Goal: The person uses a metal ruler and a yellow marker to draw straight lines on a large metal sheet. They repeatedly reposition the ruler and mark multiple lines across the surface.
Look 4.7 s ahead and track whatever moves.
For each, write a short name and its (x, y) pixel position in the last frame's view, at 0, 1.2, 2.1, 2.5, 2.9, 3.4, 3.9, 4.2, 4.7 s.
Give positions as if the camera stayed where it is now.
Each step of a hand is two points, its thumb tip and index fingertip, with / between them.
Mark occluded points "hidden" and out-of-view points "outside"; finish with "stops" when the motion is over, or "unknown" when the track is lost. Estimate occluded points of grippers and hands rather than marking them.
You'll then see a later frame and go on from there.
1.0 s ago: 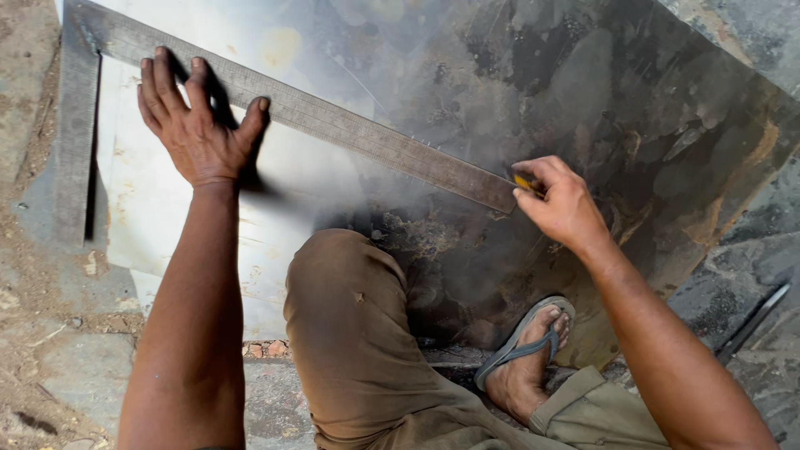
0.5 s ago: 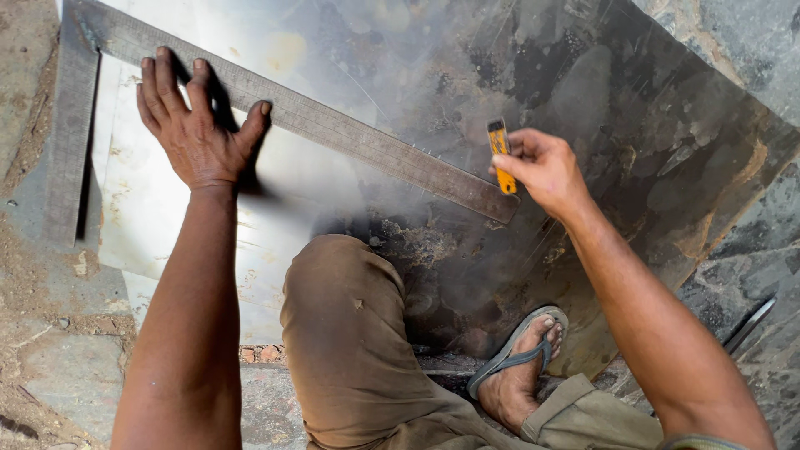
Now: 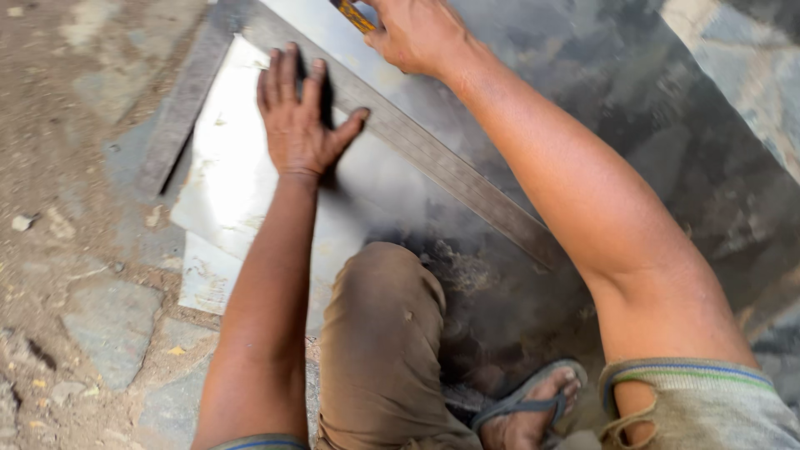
L-shaped metal ruler: (381, 119) (383, 121) (413, 124) (407, 120) (408, 121) (431, 87) outside outside (324, 18)
yellow and black marking tool: (355, 16) hidden (557, 242) (556, 243) (558, 241) (643, 118) outside outside outside
left hand: (366, 110)/(317, 61) (364, 105)/(317, 61) (368, 94)/(322, 45) (369, 96)/(322, 47) (370, 94)/(322, 46) (341, 88)/(304, 73) (328, 79)/(269, 51) (331, 86)/(277, 61) (338, 95)/(287, 70)
right hand: (372, 37)/(365, 11) (605, 261)/(586, 230) (546, 253)/(568, 227) (543, 252)/(565, 226) (543, 253)/(566, 227) (642, 135)/(654, 73) outside outside outside

